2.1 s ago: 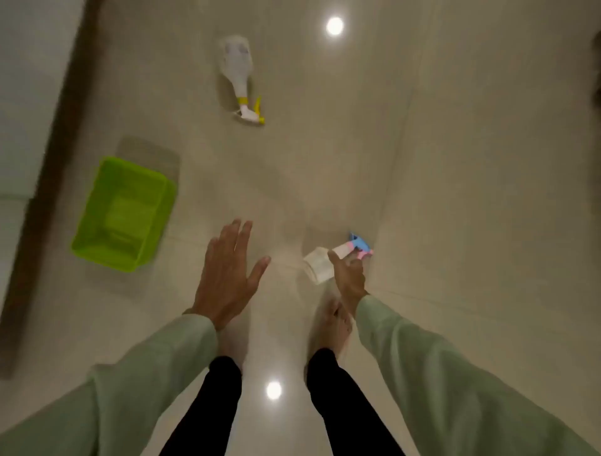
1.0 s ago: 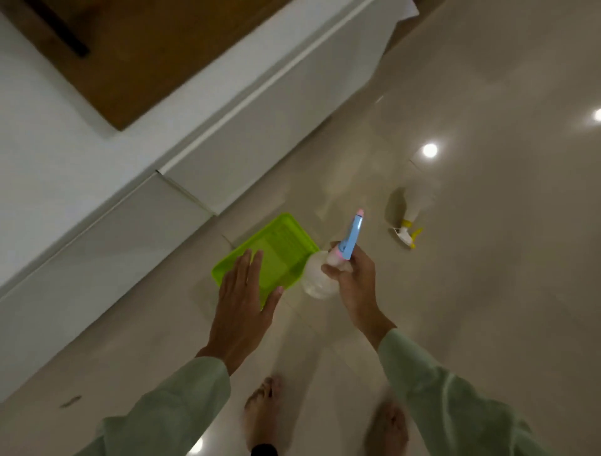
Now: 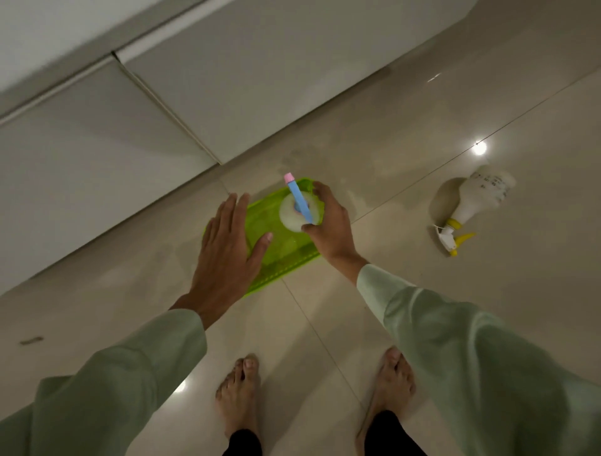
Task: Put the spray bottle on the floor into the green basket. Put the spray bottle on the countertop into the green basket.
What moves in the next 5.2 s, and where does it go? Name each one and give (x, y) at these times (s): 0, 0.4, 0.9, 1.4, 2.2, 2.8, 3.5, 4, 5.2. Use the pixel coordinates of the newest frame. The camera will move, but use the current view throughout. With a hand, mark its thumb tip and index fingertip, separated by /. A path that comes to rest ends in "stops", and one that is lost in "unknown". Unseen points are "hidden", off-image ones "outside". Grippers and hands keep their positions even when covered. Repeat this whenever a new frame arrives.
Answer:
spray bottle with yellow and white nozzle: (474, 202) (474, 202) (474, 202) (474, 202) (571, 205) (251, 266) (225, 236) (221, 237) (227, 240)
left hand: (267, 233)/(244, 197) (363, 237)/(332, 185) (525, 209)/(495, 159) (445, 198)/(437, 165) (479, 191)/(436, 117) (157, 299)/(123, 247) (179, 272)/(159, 239) (180, 262)/(161, 229) outside
right hand: (308, 227)/(314, 187) (412, 242)/(431, 182) (526, 238)/(555, 201) (481, 208)/(463, 185) (526, 217)/(534, 202) (243, 253)/(259, 240) (214, 234)/(243, 232) (206, 242)/(227, 238) outside

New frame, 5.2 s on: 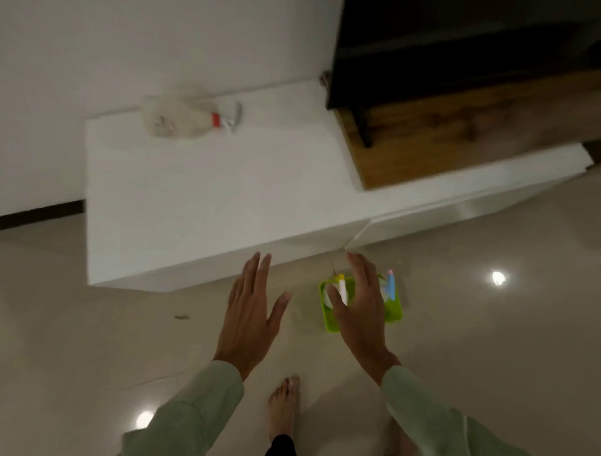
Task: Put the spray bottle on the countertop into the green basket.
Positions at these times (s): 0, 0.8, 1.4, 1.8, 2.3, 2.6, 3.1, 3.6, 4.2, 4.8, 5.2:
spray bottle with red collar and white nozzle: (188, 117) (188, 117) (175, 118) (186, 116) (317, 179) (406, 273) (373, 299) (364, 302) (367, 307) stops
left hand: (287, 290)/(265, 253) (106, 199)/(74, 170) (122, 131)/(99, 109) (134, 135)/(118, 111) (247, 173)/(234, 140) (339, 256)/(326, 219) (349, 299)/(340, 273) (338, 301)/(330, 279) (341, 312)/(332, 289) stops
right hand: (331, 284)/(347, 256) (161, 163)/(191, 144) (181, 101)/(191, 118) (187, 95)/(200, 101) (322, 165)/(324, 164) (403, 262)/(409, 257) (364, 302)/(372, 298) (355, 307)/(361, 303) (358, 313)/(369, 302) (361, 311)/(366, 302) (359, 315)/(369, 298)

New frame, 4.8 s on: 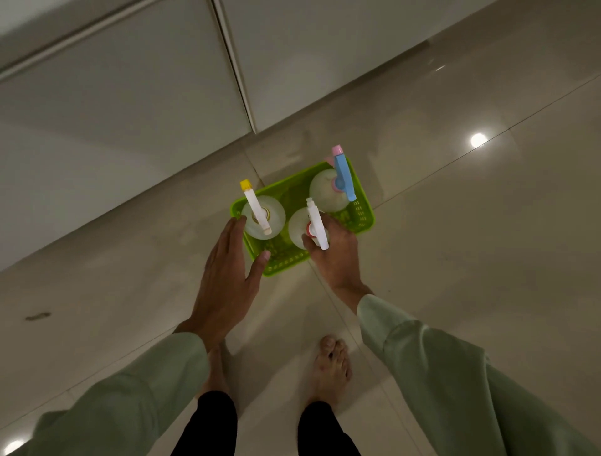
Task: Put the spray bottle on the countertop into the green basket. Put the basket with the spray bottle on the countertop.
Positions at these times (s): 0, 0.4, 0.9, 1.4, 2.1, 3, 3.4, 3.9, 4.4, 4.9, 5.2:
green plastic basket: (300, 216) (300, 216) (300, 216) (300, 216) (300, 216) (291, 229) (204, 263) hidden outside outside outside
left hand: (266, 250)/(243, 215) (267, 246)/(244, 212) (259, 241)/(243, 201) (267, 209)/(247, 186) (237, 227)/(221, 216) (215, 266)/(213, 238) outside unknown
right hand: (307, 235)/(312, 218) (305, 241)/(316, 210) (354, 218)/(361, 189) (341, 185)/(344, 177) (365, 205)/(376, 181) (382, 229)/(363, 211) (434, 270)/(386, 234) unknown

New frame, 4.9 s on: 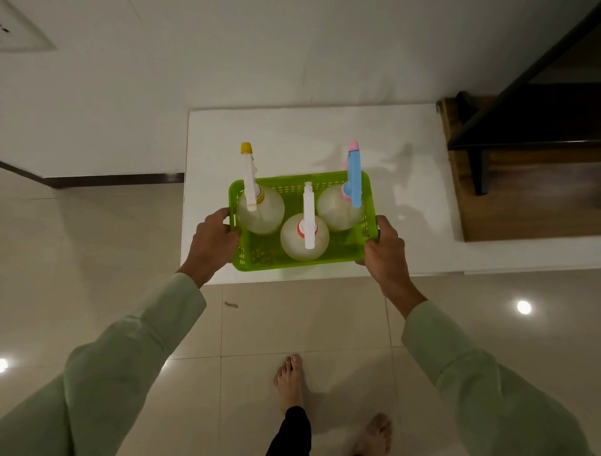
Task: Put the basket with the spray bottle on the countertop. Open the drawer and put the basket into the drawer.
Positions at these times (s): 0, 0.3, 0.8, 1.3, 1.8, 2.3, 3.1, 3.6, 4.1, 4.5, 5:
white cabinet drawer: (375, 262) (375, 262) (375, 262) (375, 262) (304, 274) (322, 303) (323, 306) (325, 327) (326, 342) (326, 360) (326, 360)
left hand: (232, 234)/(235, 212) (238, 226)/(228, 208) (279, 313)/(278, 307) (268, 287)/(279, 286) (262, 288)/(278, 283) (296, 331)/(294, 316) (297, 332)/(302, 318) (295, 385)/(305, 368) (298, 433)/(308, 410) (254, 323)/(252, 311) (243, 255)/(240, 229)
right hand: (377, 250)/(365, 234) (366, 235)/(367, 225) (344, 314)/(338, 315) (342, 278)/(324, 278) (346, 283)/(324, 279) (335, 331)/(330, 320) (339, 330)/(330, 315) (344, 382)/(332, 363) (345, 422)/(336, 403) (370, 326)/(374, 312) (367, 240)/(364, 211)

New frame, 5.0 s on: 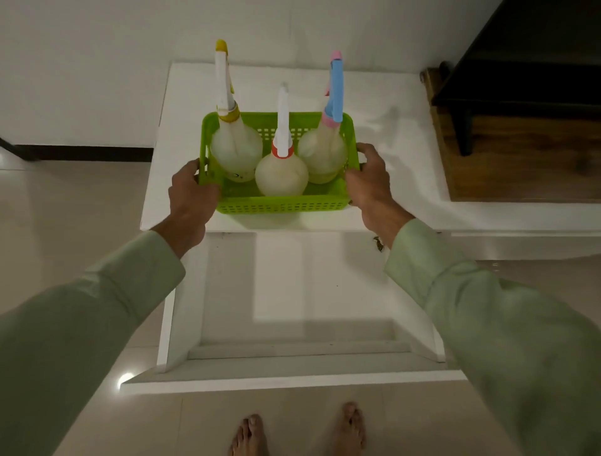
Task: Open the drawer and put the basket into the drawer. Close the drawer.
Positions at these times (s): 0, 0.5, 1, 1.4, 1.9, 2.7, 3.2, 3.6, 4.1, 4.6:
green plastic basket: (279, 163) (281, 206) (295, 304) (297, 304) (300, 308) (301, 328) (301, 328) (301, 328) (301, 328) hidden
white cabinet drawer: (300, 310) (300, 310) (300, 310) (300, 310) (300, 310) (300, 310) (302, 312) (301, 296) (301, 266) (300, 246)
left hand: (213, 187)/(212, 161) (195, 255)/(201, 205) (224, 338)/(220, 312) (245, 330)/(237, 313) (251, 330)/(248, 315) (244, 325)/(235, 297) (238, 410)/(266, 375) (238, 374)/(266, 345) (255, 289)/(266, 248) (246, 249)/(266, 213)
right hand: (349, 176)/(347, 149) (372, 238)/(361, 198) (374, 338)/(372, 298) (359, 319)/(358, 300) (352, 320)/(353, 305) (357, 325)/(360, 298) (361, 395)/(343, 369) (366, 371)/(340, 345) (361, 291)/(341, 247) (361, 252)/(332, 212)

